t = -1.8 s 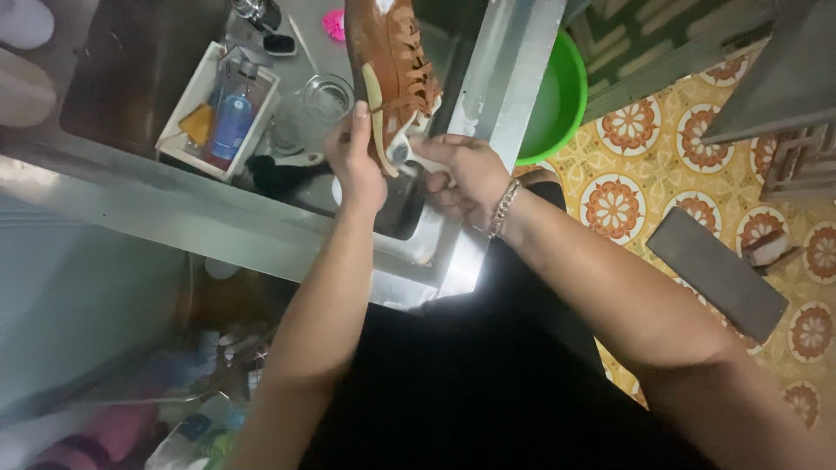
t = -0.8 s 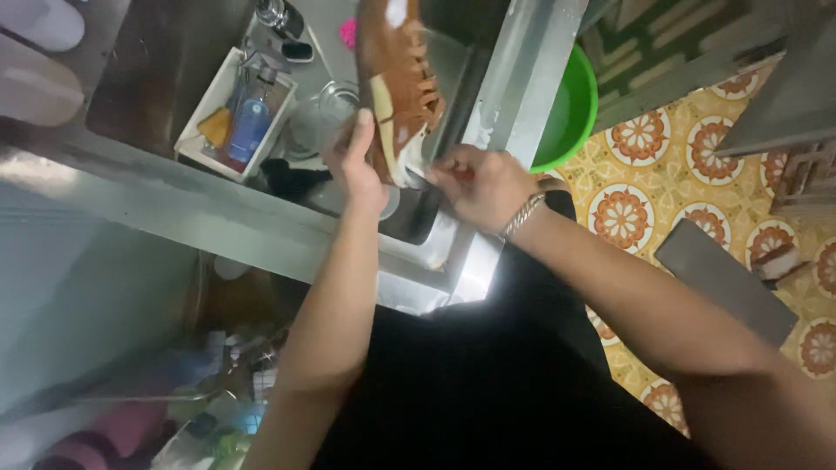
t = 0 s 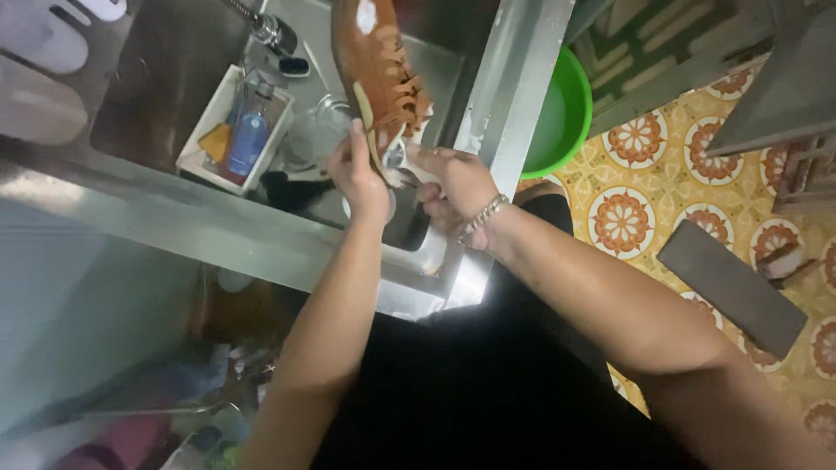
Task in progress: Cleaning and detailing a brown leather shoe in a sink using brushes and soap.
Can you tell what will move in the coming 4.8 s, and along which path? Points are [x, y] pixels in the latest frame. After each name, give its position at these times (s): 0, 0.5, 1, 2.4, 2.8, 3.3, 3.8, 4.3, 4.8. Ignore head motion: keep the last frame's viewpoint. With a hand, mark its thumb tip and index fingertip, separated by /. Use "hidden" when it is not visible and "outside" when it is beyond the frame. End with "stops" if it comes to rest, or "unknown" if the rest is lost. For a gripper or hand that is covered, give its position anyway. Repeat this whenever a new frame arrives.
brown leather sneaker: [380, 81] [390, 85] [358, 69] [370, 71] [360, 64] [377, 61] [393, 55] [388, 55] [387, 71]
white and orange scrub brush: [415, 166] [426, 171] [430, 163] [414, 20] [408, 14] outside [444, 0] outside [427, 13]
chrome flexible faucet sprayer: [274, 34] [274, 34] [274, 34] [274, 34] [274, 34] [274, 34] [274, 34] [274, 34] [301, 16]
left hand: [354, 124]/[377, 127] [356, 119]/[373, 118] [334, 118]/[356, 108] [340, 39]/[314, 6] [324, 35]/outside [199, 22]/outside outside [314, 79]/[313, 60] [279, 25]/outside
right hand: [408, 163]/[420, 179] [432, 198]/[431, 165] [440, 152]/[441, 173] [388, 87]/[384, 48] [385, 83]/[375, 38] [393, 66]/[386, 25] [407, 59]/[409, 20] [404, 60]/[399, 22] [399, 70]/[397, 35]

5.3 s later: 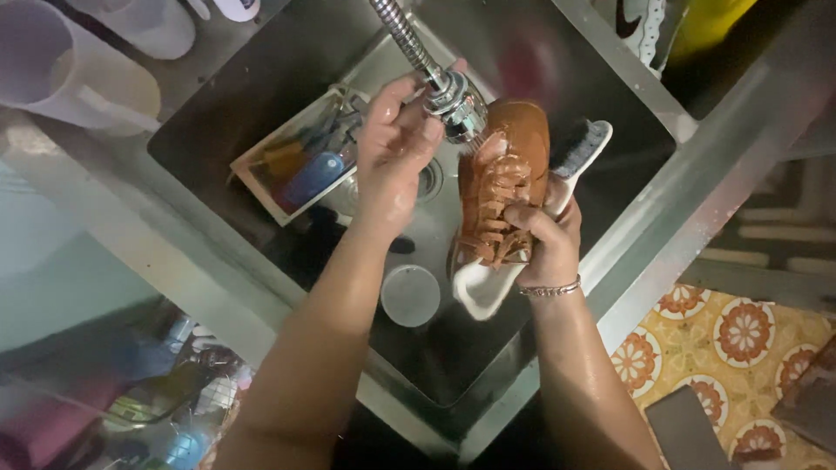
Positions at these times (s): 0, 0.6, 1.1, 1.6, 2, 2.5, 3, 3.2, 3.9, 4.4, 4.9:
brown leather sneaker: [500, 202] [500, 200] [504, 200] [502, 198] [490, 199] [479, 193] [468, 194] [473, 196] [472, 203] [471, 204] [432, 177]
white and orange scrub brush: [571, 170] [570, 165] [574, 165] [572, 162] [555, 168] [559, 167] [505, 177] [494, 180] [537, 157] [538, 155] [564, 138]
chrome flexible faucet sprayer: [456, 107] [460, 105] [457, 106] [449, 108] [448, 102] [409, 110] stops
left hand: [435, 125]/[428, 80] [438, 122]/[432, 77] [436, 124]/[432, 89] [433, 127]/[429, 95] [435, 120]/[430, 88] [490, 197]/[487, 178] [472, 190]/[472, 174] [478, 195]/[476, 187] [473, 203]/[473, 188] [470, 202]/[474, 193] [432, 165]/[439, 165]
right hand: [518, 217]/[523, 173] [516, 213]/[520, 173] [519, 214]/[526, 171] [516, 211]/[521, 168] [505, 206]/[510, 171] [516, 182]/[522, 167] [503, 189]/[520, 186] [491, 194]/[508, 186] [532, 167]/[541, 163] [534, 163]/[544, 157] [559, 140]/[573, 139]

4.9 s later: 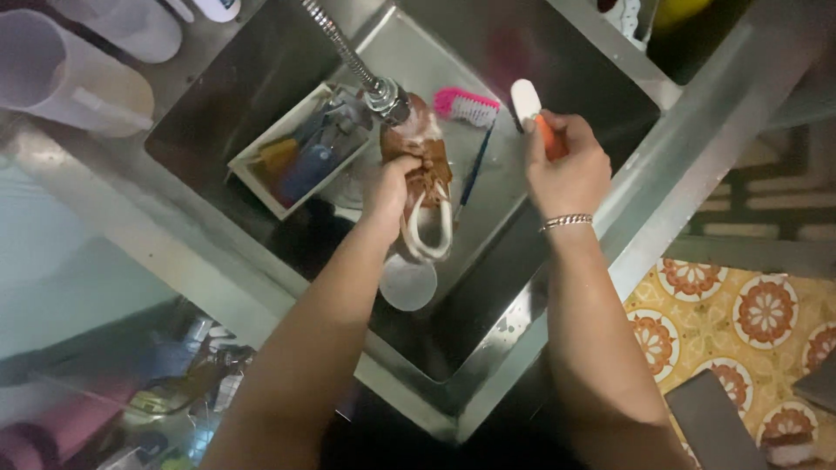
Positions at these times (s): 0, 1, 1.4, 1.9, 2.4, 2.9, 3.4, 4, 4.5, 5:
brown leather sneaker: [418, 170] [463, 176] [465, 175] [476, 176] [533, 142] [542, 126] [522, 164] [476, 151] [479, 152] [492, 170]
white and orange scrub brush: [537, 120] [546, 111] [545, 111] [571, 112] [645, 126] [664, 139] [638, 144] [431, 291] [514, 241] [641, 164]
left hand: [416, 158]/[425, 158] [456, 173]/[471, 154] [458, 177]/[474, 155] [465, 167]/[466, 152] [476, 173]/[449, 204] [502, 176]/[496, 143] [480, 206]/[507, 157] [453, 191]/[468, 148] [459, 198]/[469, 149] [476, 201]/[497, 171]
right hand: [532, 122]/[547, 121] [554, 110]/[548, 151] [553, 117]/[542, 150] [526, 132]/[546, 134] [591, 116]/[613, 130] [610, 135]/[629, 143] [602, 151]/[592, 117] [451, 310]/[438, 294] [420, 312]/[426, 295] [610, 147]/[588, 149]

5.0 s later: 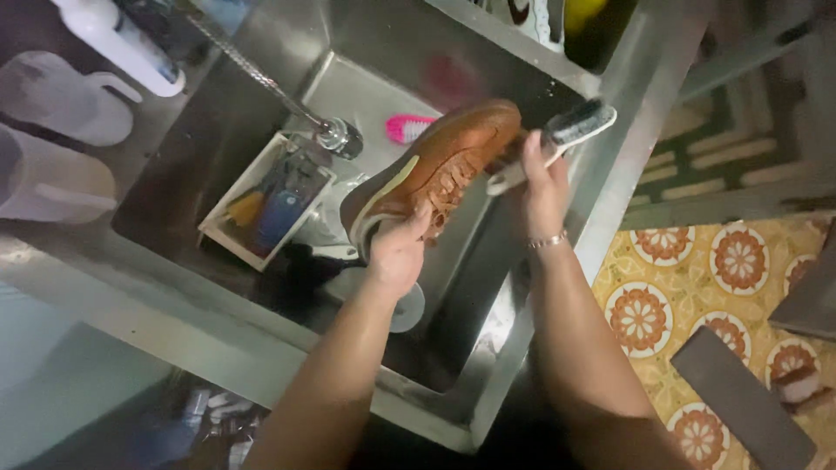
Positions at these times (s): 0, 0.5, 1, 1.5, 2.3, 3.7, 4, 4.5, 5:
brown leather sneaker: [428, 176] [435, 185] [399, 176] [389, 193] [383, 187] [380, 184] [377, 188] [373, 190] [368, 189]
white and orange scrub brush: [558, 142] [536, 121] [503, 138] [450, 181] [459, 160] [480, 124] [473, 130] [450, 164] [432, 189]
left hand: [420, 208]/[435, 177] [408, 234]/[422, 173] [425, 222]/[407, 173] [407, 229]/[403, 196] [394, 220]/[394, 179] [377, 210]/[388, 183] [381, 210]/[396, 187] [427, 239]/[418, 193] [423, 231]/[422, 212]
right hand: [527, 133]/[511, 139] [513, 128]/[497, 129] [508, 149]/[524, 132] [445, 186]/[460, 173] [462, 155]/[481, 150] [467, 135]/[483, 138] [462, 139]/[479, 143] [431, 189]/[455, 176] [441, 177]/[459, 171]

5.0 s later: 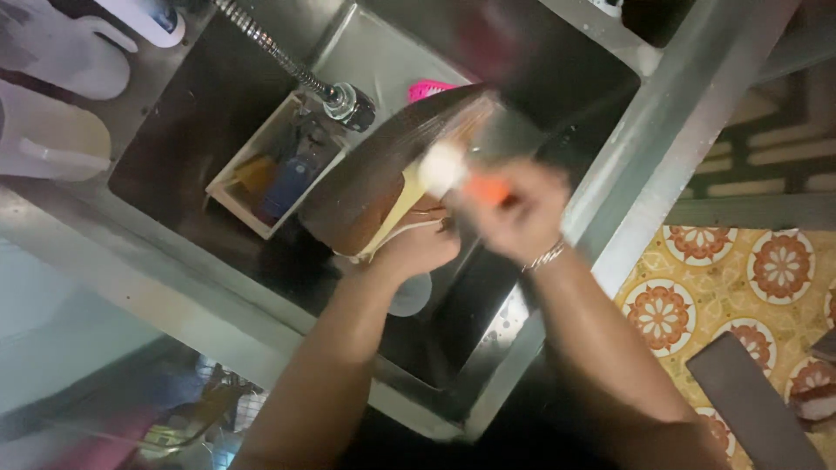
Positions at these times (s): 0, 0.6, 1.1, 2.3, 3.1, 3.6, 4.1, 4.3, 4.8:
brown leather sneaker: [395, 170] [398, 169] [407, 168] [414, 169] [421, 161] [370, 159] [380, 154] [381, 153] [391, 146]
white and orange scrub brush: [466, 180] [461, 184] [510, 123] [509, 113] [468, 153] [537, 90] [535, 88] [539, 88] [541, 77]
left hand: [450, 221]/[451, 199] [446, 236]/[450, 200] [455, 224]/[452, 193] [445, 223]/[442, 176] [381, 185]/[402, 161] [370, 171]/[374, 159] [385, 164]/[388, 152] [377, 163]/[382, 149] [391, 159]/[395, 147]
right hand: [477, 167]/[499, 161] [470, 167]/[491, 164] [485, 149]/[505, 151] [491, 132]/[510, 135] [452, 177]/[470, 165] [527, 92]/[546, 95] [527, 88]/[545, 92] [531, 86]/[549, 92] [534, 78]/[551, 81]

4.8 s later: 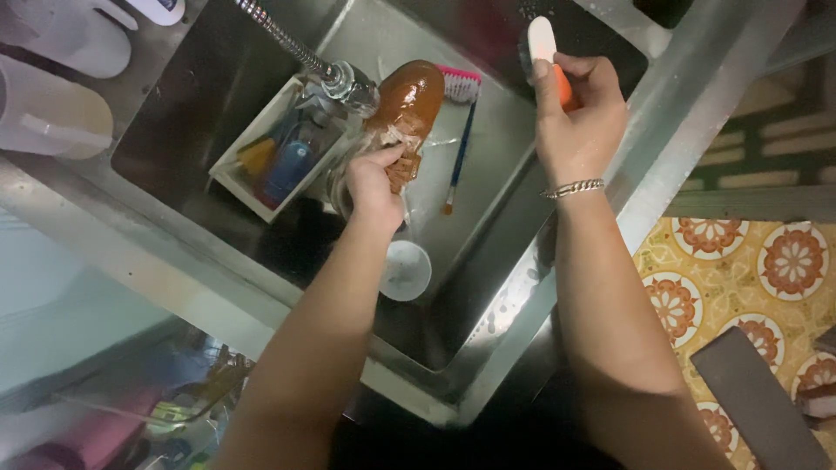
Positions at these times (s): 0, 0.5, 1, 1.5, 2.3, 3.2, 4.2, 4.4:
brown leather sneaker: [396, 133] [388, 130] [383, 133] [406, 137] [439, 119] [427, 115] stops
white and orange scrub brush: [549, 63] [548, 60] [547, 61] [544, 62] hidden hidden [497, 40] [532, 86]
left hand: [395, 146]/[400, 134] [386, 137]/[390, 123] [357, 134]/[367, 117] [380, 147]/[393, 132] [433, 161]/[445, 128] [384, 158]/[414, 119] [357, 150]/[402, 110] [371, 149]/[407, 113]
right hand: [541, 63]/[558, 68] [541, 60]/[557, 65] [542, 61]/[557, 66] [540, 63]/[555, 67] [458, 122]/[435, 125] [421, 126]/[414, 126] [496, 62]/[501, 44] [539, 94]/[554, 79]

